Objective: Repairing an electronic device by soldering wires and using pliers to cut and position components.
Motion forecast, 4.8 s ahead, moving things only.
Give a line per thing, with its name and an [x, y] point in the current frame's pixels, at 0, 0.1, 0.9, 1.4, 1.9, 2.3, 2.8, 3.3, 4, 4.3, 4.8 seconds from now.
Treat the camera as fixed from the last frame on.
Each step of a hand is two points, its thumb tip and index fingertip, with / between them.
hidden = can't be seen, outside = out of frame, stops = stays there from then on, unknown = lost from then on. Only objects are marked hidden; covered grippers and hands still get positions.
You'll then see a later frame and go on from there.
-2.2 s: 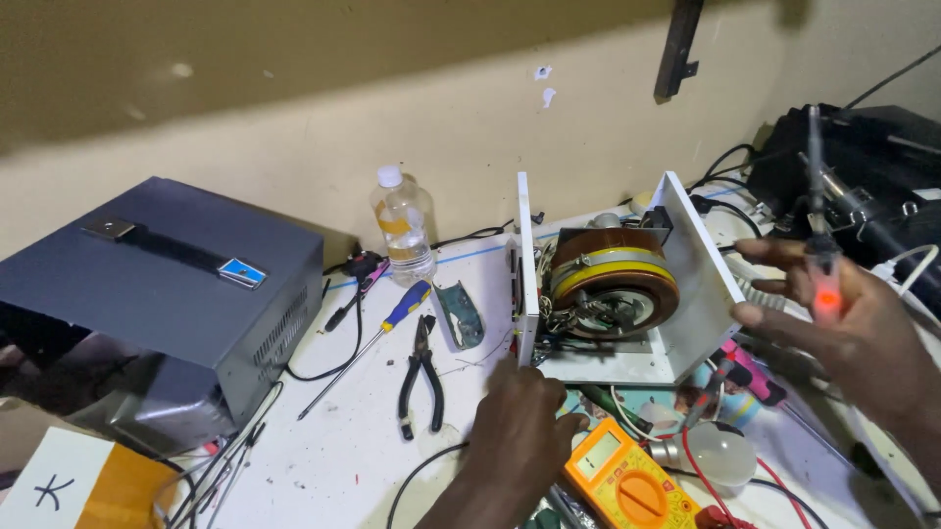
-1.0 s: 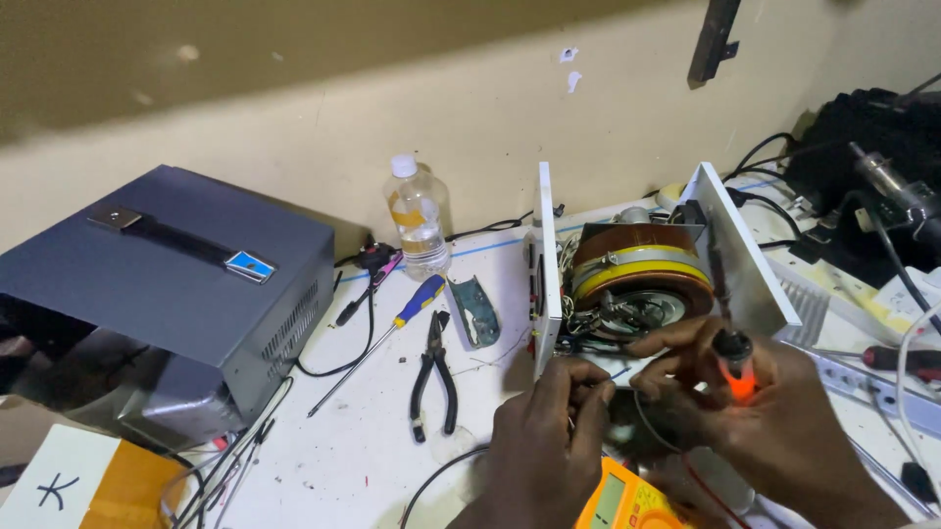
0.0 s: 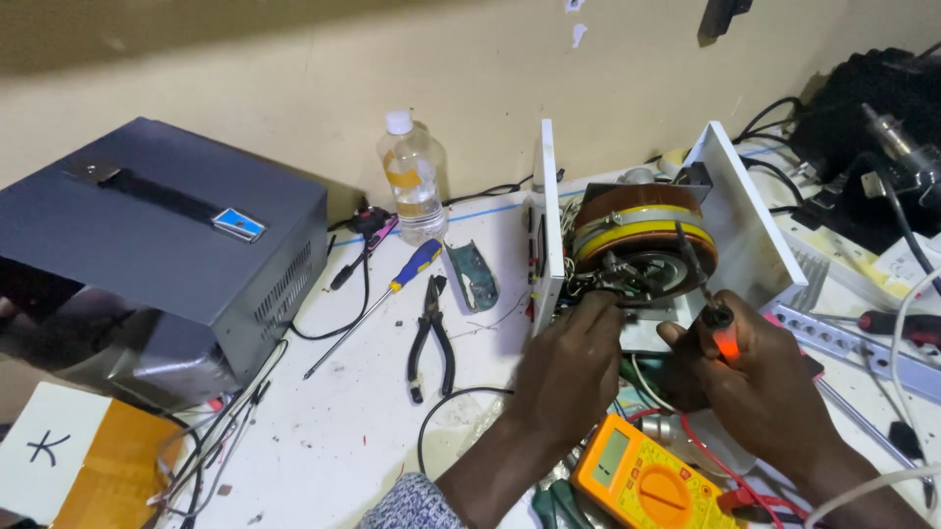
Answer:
soldering iron with glowing red handle: [718, 316] [719, 316] [748, 370] [728, 368] [785, 371] [785, 365] [754, 359] [750, 399] [724, 398] [755, 391] [767, 368]
torn green-backed sandpaper piece: [472, 276] [472, 276] [472, 276] [472, 276] [472, 276] [472, 262] [460, 236] [533, 380] [603, 385] [597, 376] [578, 378]
left hand: [606, 339]/[622, 317] [609, 335]/[618, 320] [610, 334]/[618, 321] [598, 336]/[615, 325] [546, 341]/[574, 324] [496, 304]/[499, 297] [457, 263]/[454, 262] [509, 386]/[465, 364] [600, 411]/[620, 382] [605, 416]/[625, 362] [588, 416]/[603, 358]
right hand: [665, 336]/[690, 351] [665, 339]/[690, 351] [769, 388]/[765, 383] [758, 366]/[743, 371] [827, 375]/[804, 367] [820, 372]/[800, 373] [772, 384]/[763, 353] [764, 411]/[760, 374] [749, 415]/[748, 388] [766, 407]/[764, 375] [768, 393]/[764, 370]

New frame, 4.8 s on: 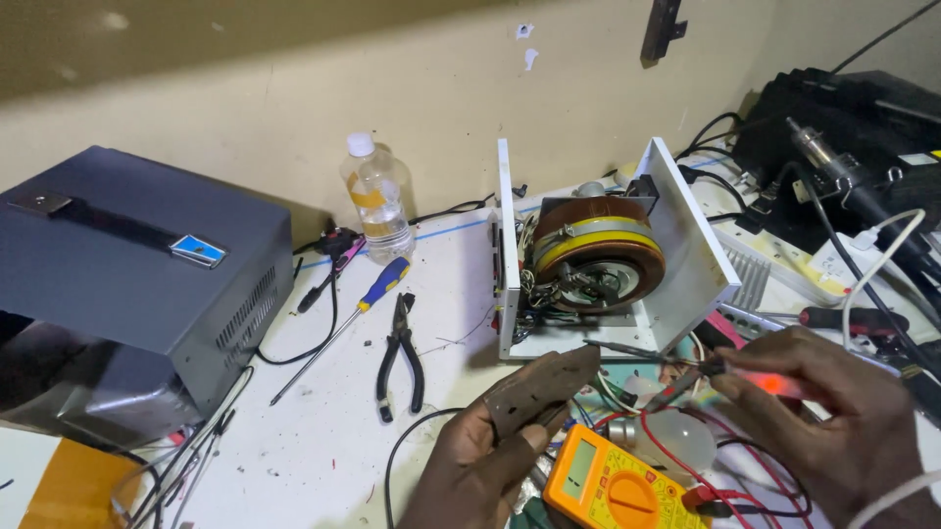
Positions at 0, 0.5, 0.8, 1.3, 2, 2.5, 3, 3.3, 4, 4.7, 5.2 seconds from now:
soldering iron with glowing red handle: [712, 367] [748, 374] [765, 331] [717, 394] [693, 326] [706, 346] [695, 355] [682, 360] [689, 357] [682, 371] [669, 366]
torn green-backed sandpaper piece: [541, 388] [403, 351] [351, 374] stops
thin solder wire: [473, 328] [473, 328] [474, 326] [474, 323] [475, 319] [527, 351] [599, 395] [591, 391] hidden hidden hidden
left hand: [546, 424]/[561, 368] [418, 394]/[415, 302] [533, 398]/[540, 366] [482, 400]/[516, 369] [460, 334]/[457, 322] [464, 329]/[465, 332] [581, 408]/[590, 398] [582, 400]/[574, 392] [575, 346]/[572, 333] [574, 340]/[573, 345] [569, 339]/[565, 348]
right hand: [714, 391]/[710, 369] [760, 390]/[762, 377] [747, 347]/[710, 357] [647, 436]/[640, 417] [622, 348]/[665, 363] [628, 364]/[674, 381] [613, 393]/[677, 393] [604, 391]/[661, 393] [694, 374]/[696, 360] [700, 373]/[696, 387] [688, 369]/[679, 384]

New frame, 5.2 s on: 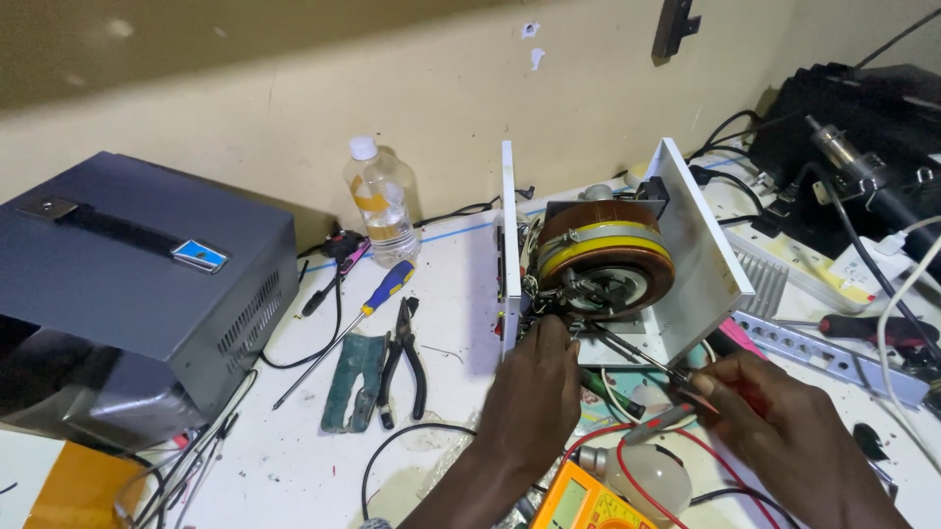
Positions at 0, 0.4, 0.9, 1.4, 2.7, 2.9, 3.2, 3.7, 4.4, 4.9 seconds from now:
left hand: [575, 350]/[570, 359] [571, 348]/[569, 360] [574, 348]/[568, 360] [571, 346]/[569, 358] [493, 382]/[482, 364] [530, 399]/[537, 390] [510, 406]/[545, 385] [567, 359]/[572, 344] [560, 354]/[579, 341] [566, 343]/[577, 349]

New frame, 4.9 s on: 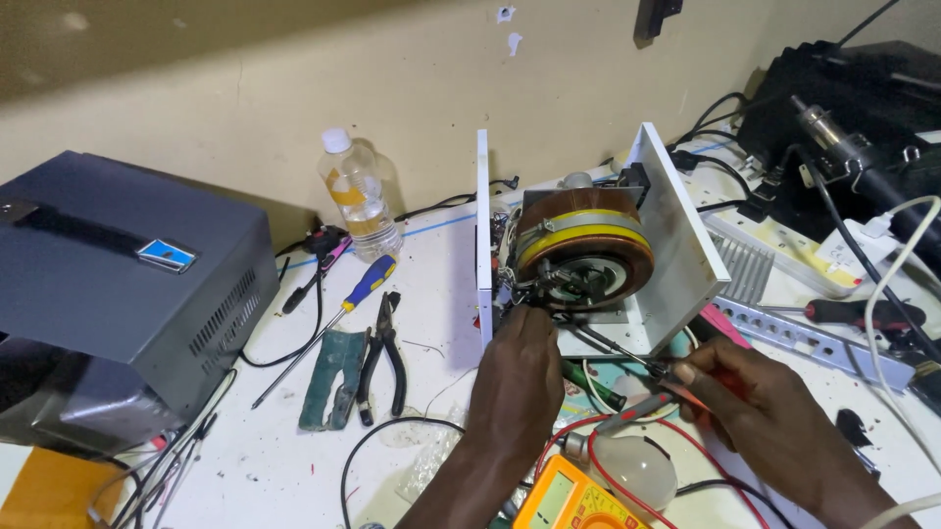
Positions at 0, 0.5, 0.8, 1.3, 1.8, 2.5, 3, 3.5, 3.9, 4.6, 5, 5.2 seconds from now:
soldering iron with glowing red handle: [660, 370] [659, 372] [657, 372] [659, 373] [659, 375] [660, 379] [665, 373] [669, 379] [673, 381] stops
thin solder wire: [448, 385] [447, 386] [448, 384] [448, 386] [448, 386] [449, 387] [450, 386] [449, 383] [449, 382] [449, 383] [431, 358] [422, 345]
left hand: [547, 334]/[559, 340] [548, 336]/[558, 337] [550, 339]/[560, 331] [550, 339]/[559, 336] [551, 338]/[558, 336] [546, 338]/[555, 347] [548, 337]/[558, 340] [545, 336]/[556, 336] [544, 335]/[553, 334] [557, 335]/[559, 328] [480, 341]/[487, 353] [504, 402]/[518, 386]
right hand: [677, 368]/[681, 399] [675, 370]/[679, 402] [675, 372]/[676, 401] [676, 372]/[678, 403] [679, 372]/[674, 401] [677, 374]/[672, 398] [684, 369]/[684, 403] [696, 375]/[682, 397] [700, 377]/[688, 394] [704, 371]/[693, 399] stops

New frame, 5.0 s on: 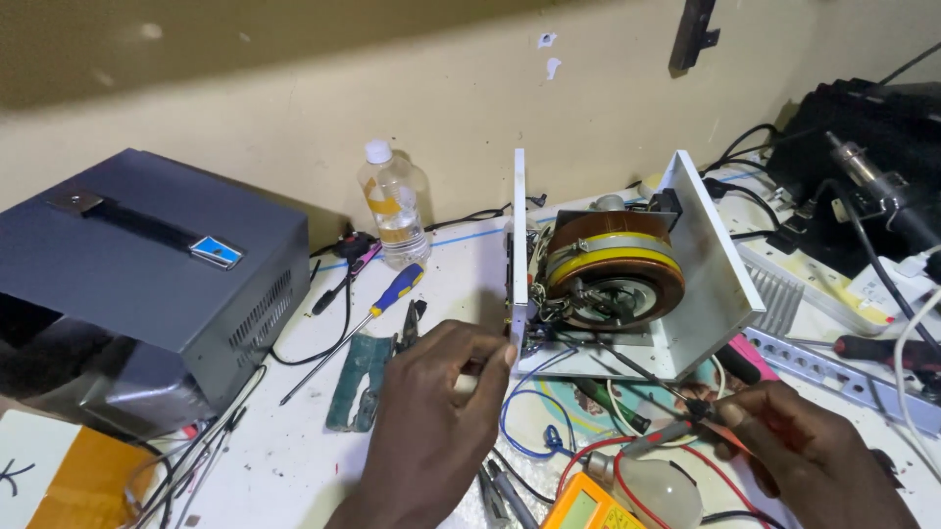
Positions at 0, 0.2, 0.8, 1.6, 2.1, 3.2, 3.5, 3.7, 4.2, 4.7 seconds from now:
soldering iron with glowing red handle: [700, 410] [700, 410] [704, 414] [685, 383] [640, 353] [629, 348] [648, 351] [646, 349] [665, 349] [665, 374]
left hand: [511, 356]/[516, 367] [528, 417]/[543, 403] [565, 405]/[577, 401] [529, 382]/[534, 374] [529, 388]/[534, 370] [549, 382]/[548, 387] [519, 357]/[522, 365] [539, 355]/[536, 365] [549, 340]/[545, 335] [523, 344]/[527, 365]
right hand: [728, 409]/[716, 427] [729, 409]/[722, 430] [731, 416]/[718, 435] [662, 399]/[656, 397] [617, 358]/[608, 376] [576, 380]/[586, 365] [593, 371]/[627, 371] [596, 372]/[615, 361] [636, 350]/[647, 370] [662, 403]/[682, 365]

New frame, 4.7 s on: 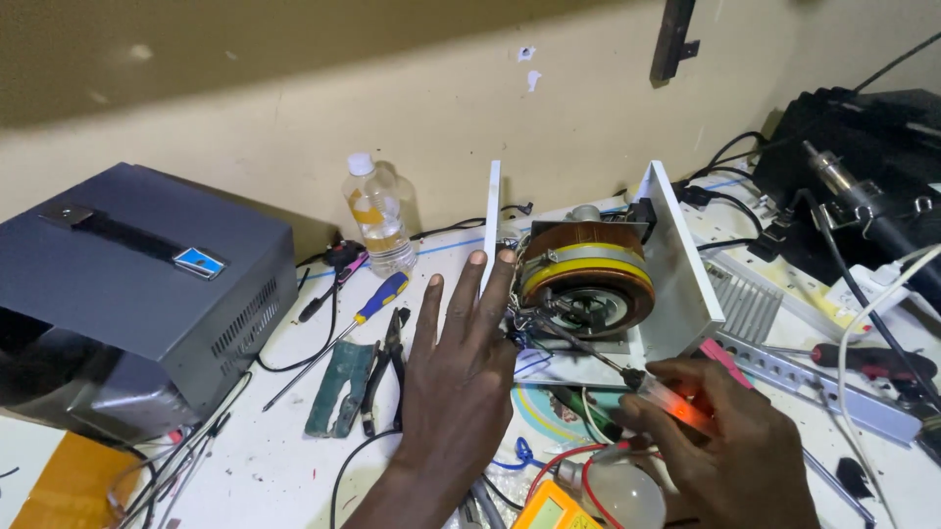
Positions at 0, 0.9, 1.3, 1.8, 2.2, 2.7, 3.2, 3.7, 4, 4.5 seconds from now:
soldering iron with glowing red handle: [638, 381] [611, 375] [609, 374] stops
left hand: [496, 351]/[501, 371] [497, 336]/[498, 362] [501, 335]/[497, 356] [496, 340]/[496, 356] [491, 341]/[493, 357] [486, 340]/[495, 349] [481, 344]/[503, 344] stops
right hand: [635, 410]/[655, 371] [629, 385]/[628, 385] [627, 384]/[624, 379] [628, 376]/[625, 378] [626, 373]/[623, 378] [634, 387]/[623, 380] [629, 380]/[622, 383] [622, 382]/[620, 380] [625, 377]/[621, 383] [624, 390]/[618, 378]

